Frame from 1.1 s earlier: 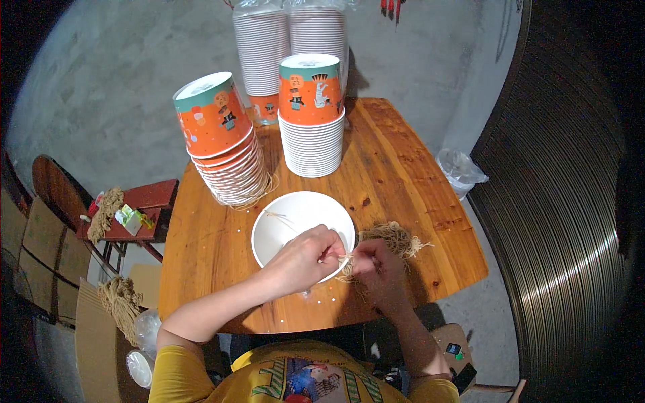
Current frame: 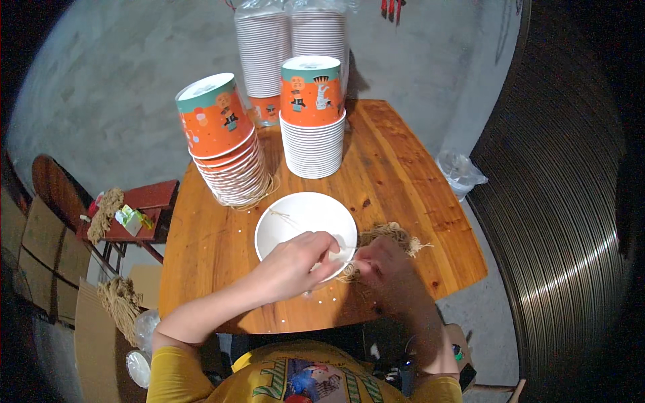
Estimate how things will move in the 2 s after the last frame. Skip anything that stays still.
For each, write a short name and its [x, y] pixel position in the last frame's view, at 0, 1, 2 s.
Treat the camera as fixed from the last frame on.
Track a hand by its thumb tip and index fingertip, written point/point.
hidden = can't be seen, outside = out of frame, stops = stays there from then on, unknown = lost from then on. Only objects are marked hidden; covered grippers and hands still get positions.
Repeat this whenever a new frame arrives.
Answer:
piece of twine: [345, 256] [313, 243] [311, 241]
left hand: [336, 261]/[327, 255] [308, 261]/[302, 265] [313, 287]/[310, 272]
right hand: [362, 263]/[364, 257] [317, 244]/[320, 244] [318, 231]/[324, 230]

